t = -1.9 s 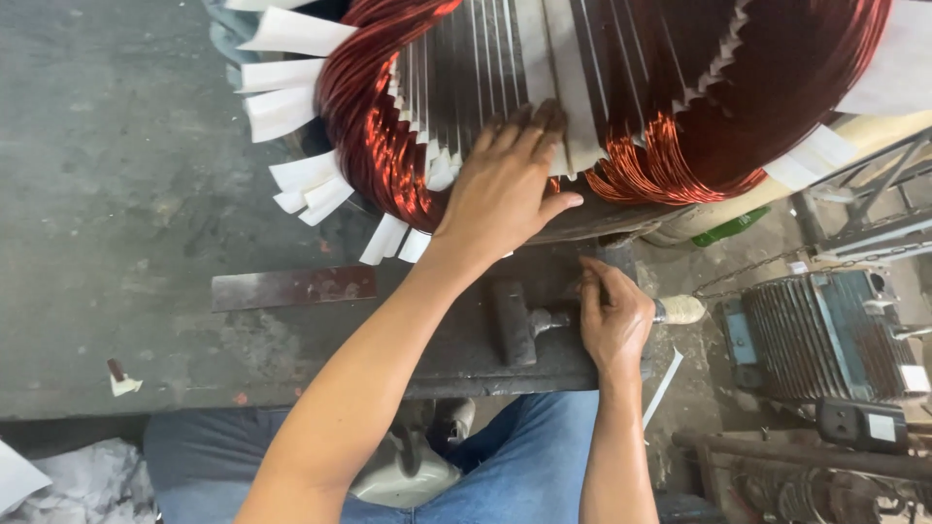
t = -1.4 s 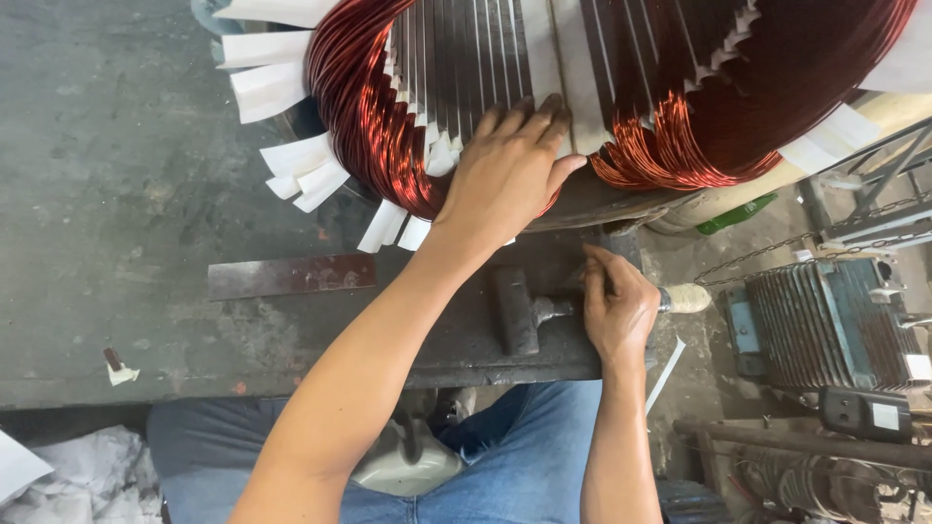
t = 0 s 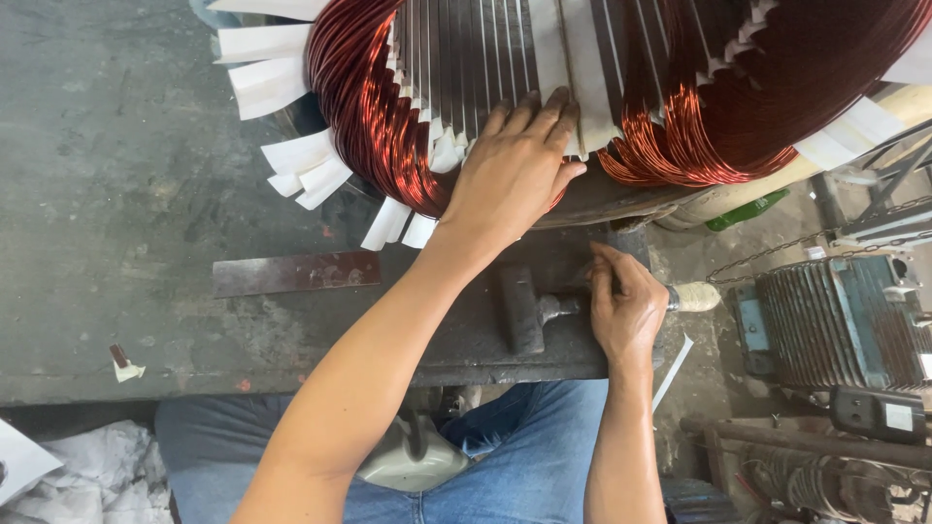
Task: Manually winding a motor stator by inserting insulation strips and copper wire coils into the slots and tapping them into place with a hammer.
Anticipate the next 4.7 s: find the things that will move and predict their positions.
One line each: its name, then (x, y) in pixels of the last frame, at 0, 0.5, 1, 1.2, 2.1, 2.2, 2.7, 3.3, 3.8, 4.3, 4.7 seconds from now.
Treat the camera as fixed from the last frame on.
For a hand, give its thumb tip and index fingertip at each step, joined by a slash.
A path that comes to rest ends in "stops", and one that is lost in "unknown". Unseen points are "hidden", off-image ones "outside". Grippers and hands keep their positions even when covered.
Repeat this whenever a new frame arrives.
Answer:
white insulation guide strip: (549, 47) (550, 51) (551, 53) (553, 55) (553, 55) (553, 55) (553, 55) (553, 55) (557, 52) (557, 58) (550, 21)
white insulation guide strip: (587, 67) (588, 71) (588, 74) (622, 79) (622, 79) (622, 79) (622, 79) (622, 79) (627, 73) (613, 74) (609, 70)
loose copper wire coil: (560, 183) (560, 183) (560, 183) (560, 183) (560, 183) (582, 205) (604, 198) (561, 160) (560, 170) (511, 190) (538, 182)
left hand: (582, 166)/(570, 110) (581, 168)/(571, 110) (581, 166)/(571, 110) (587, 134)/(565, 124) (551, 53)/(545, 50) (561, 73)/(537, 4) (555, 166)/(527, 131) (544, 169)/(570, 121) (554, 167)/(574, 129) (548, 160)/(568, 118) (550, 109)/(563, 75)
right hand: (606, 262)/(592, 247) (606, 262)/(593, 246) (606, 263)/(592, 248) (605, 264)/(592, 246) (607, 263)/(594, 247) (613, 261)/(601, 243) (574, 233)/(610, 186) (564, 191)/(574, 200) (598, 194)/(596, 198) (590, 191)/(593, 194) (597, 192)/(597, 210)

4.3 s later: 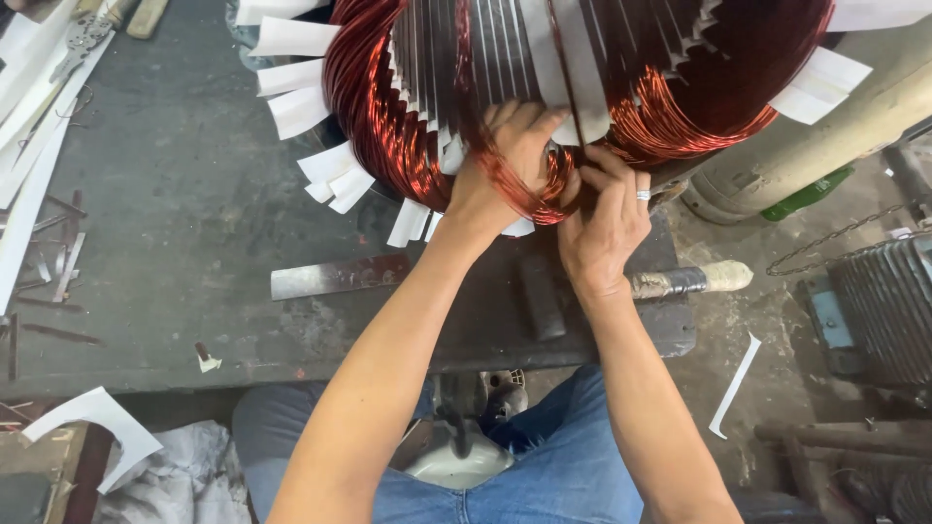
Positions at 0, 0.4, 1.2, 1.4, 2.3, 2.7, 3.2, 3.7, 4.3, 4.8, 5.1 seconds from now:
white insulation guide strip: (548, 58) (539, 28) (558, 63) (561, 68) (427, 71) (438, 71) (437, 67) (441, 71) (447, 74) (457, 80) (451, 74)
white insulation guide strip: (582, 61) (585, 59) (611, 76) (612, 80) (517, 95) (509, 92) (511, 86) (502, 85) stops
loose copper wire coil: (505, 175) (525, 166) (525, 172) (520, 176) (622, 140) (619, 142) (614, 143) (566, 150) (562, 157) (558, 156) (535, 167)
left hand: (549, 150)/(563, 110) (548, 106)/(555, 73) (592, 128)/(561, 150) (578, 142)/(579, 134) (429, 161)/(441, 165) (430, 165)/(447, 159) (446, 139)/(452, 139) (450, 137)/(455, 146) (458, 128)/(463, 145) (462, 137)/(466, 161) (461, 127)/(467, 149)
right hand: (580, 169)/(585, 173) (589, 171)/(593, 188) (601, 175)/(601, 190) (598, 182)/(600, 189) (612, 172)/(622, 192) (614, 176)/(621, 188) (607, 181)/(618, 199) (601, 169)/(598, 181) stops

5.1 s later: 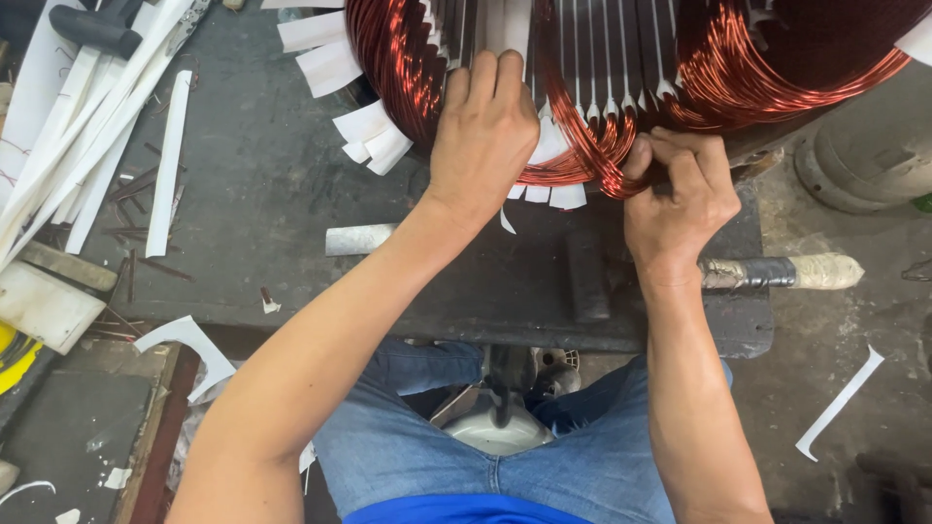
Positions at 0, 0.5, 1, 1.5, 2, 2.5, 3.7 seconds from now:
white insulation guide strip: (492, 26) (486, 37) (497, 43) (415, 143) (311, 193) (210, 164) (271, 203)
white insulation guide strip: (517, 29) (516, 40) (520, 46) (437, 225) (372, 239) (241, 167) (259, 168)
loose copper wire coil: (578, 131) (574, 133) (581, 130) (580, 135) (573, 137) (542, 161) (550, 148)
left hand: (498, 85)/(504, 110) (481, 102)/(495, 128) (486, 121)/(506, 148) (339, 314)/(334, 303) (272, 322)/(277, 312) (182, 270)/(182, 285) (197, 266)/(199, 275)
right hand: (654, 136)/(649, 151) (654, 134)/(648, 149) (658, 135)/(652, 147) (654, 131)/(651, 144) (644, 130)/(644, 147) (629, 135)/(633, 136) (640, 133)/(640, 140)

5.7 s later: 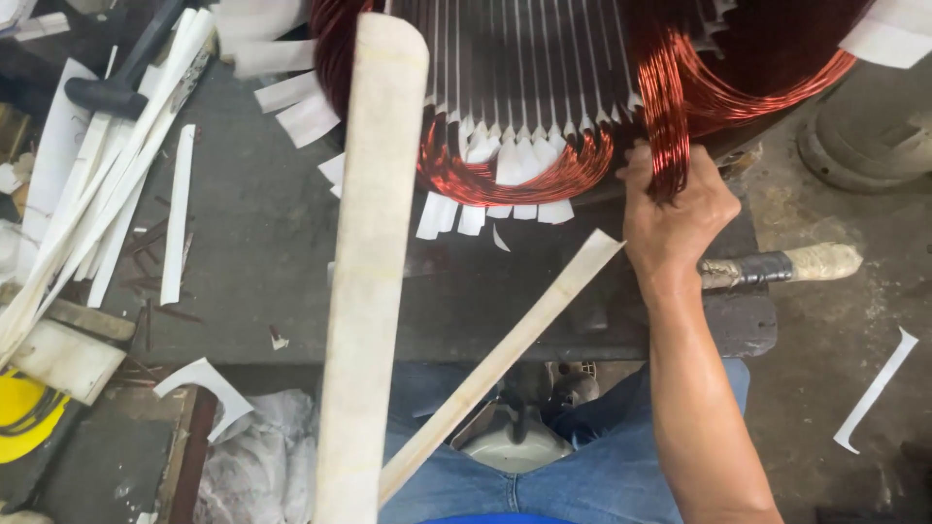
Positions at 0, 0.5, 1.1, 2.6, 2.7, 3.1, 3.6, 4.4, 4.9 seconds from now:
white insulation guide strip: hidden (517, 253) (551, 230) hidden hidden (477, 278) (469, 367) (496, 175) (473, 169)
white insulation guide strip: hidden (477, 150) (493, 91) (455, 111) (455, 111) (478, 114) (475, 130) (465, 119) (465, 119)
right hand: (644, 145)/(633, 164) (649, 143)/(648, 151) (643, 147)/(632, 162) (473, 80)/(468, 60) (475, 81)/(466, 61) (478, 45)/(459, 30) (444, 50)/(455, 39) (499, 72)/(495, 76) (443, 46)/(443, 38)

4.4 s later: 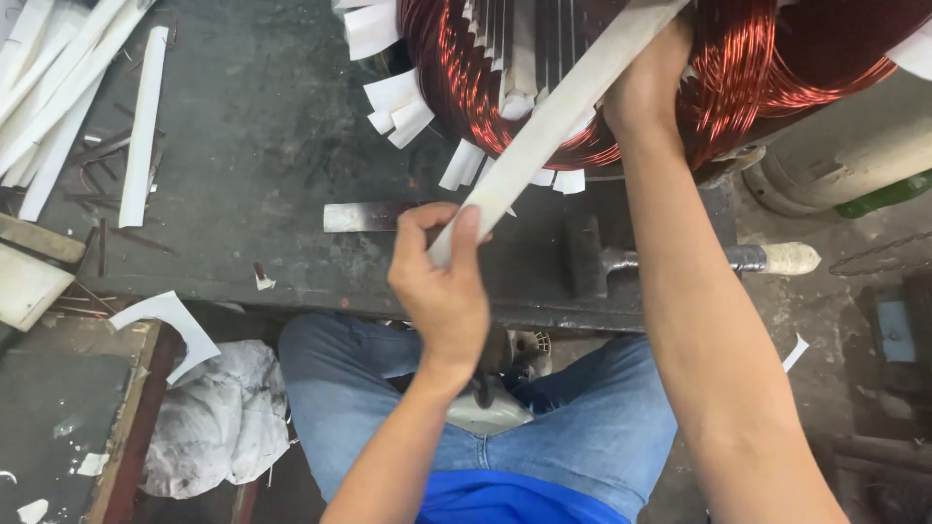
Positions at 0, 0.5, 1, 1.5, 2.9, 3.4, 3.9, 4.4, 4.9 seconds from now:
white insulation guide strip: (561, 119) (519, 117) (506, 85) (545, 220) (504, 145) (508, 111) (534, 53) (515, 34) (508, 22)
left hand: (474, 208)/(460, 219) (526, 148)/(504, 120) (505, 188)/(512, 155) (548, 368)/(556, 346) (481, 266)/(496, 227) (487, 221)/(504, 181) (489, 251)/(491, 247) (487, 245)/(485, 245) (484, 247)/(482, 244)
right hand: (552, 23)/(541, 29) outside outside (520, 77)/(531, 47) (525, 22)/(530, 45) outside outside (497, 77)/(517, 31) (526, 89)/(514, 56)

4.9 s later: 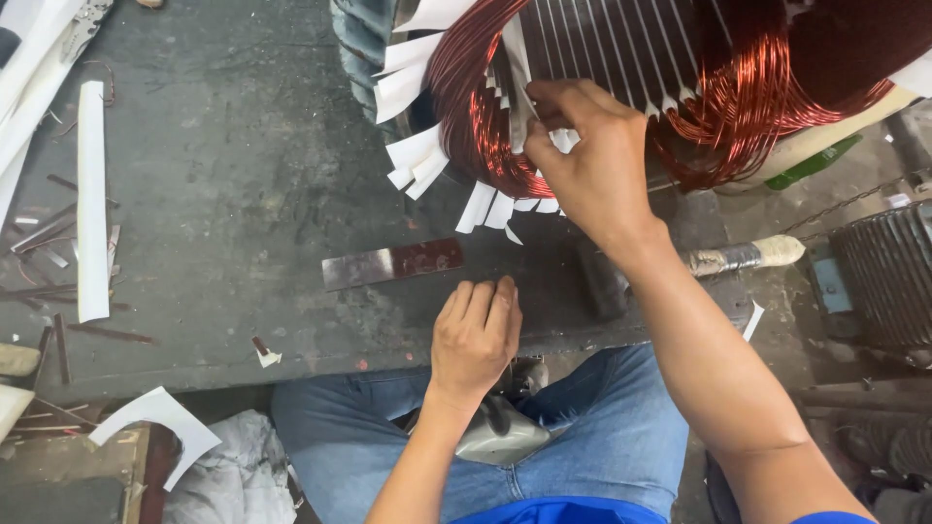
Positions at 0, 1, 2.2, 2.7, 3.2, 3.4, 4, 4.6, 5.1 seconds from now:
white insulation guide strip: (518, 61) (520, 64) (548, 39) (541, 53) (534, 65) (536, 45) (555, 21) (540, 40) (540, 40)
loose copper wire coil: (757, 102) (757, 102) (757, 102) (757, 102) (757, 102) (757, 102) (757, 102) (757, 102) (684, 150)
left hand: (510, 286)/(509, 284) (507, 285)/(505, 280) (512, 279)/(513, 274) (510, 272)/(509, 266) (507, 273)/(508, 270) (508, 276)/(510, 271) (518, 279)/(520, 274) (522, 289)/(524, 269) (683, 236)/(714, 134)
right hand: (542, 126)/(529, 94) (522, 126)/(517, 111) (553, 57)/(549, 94) unknown

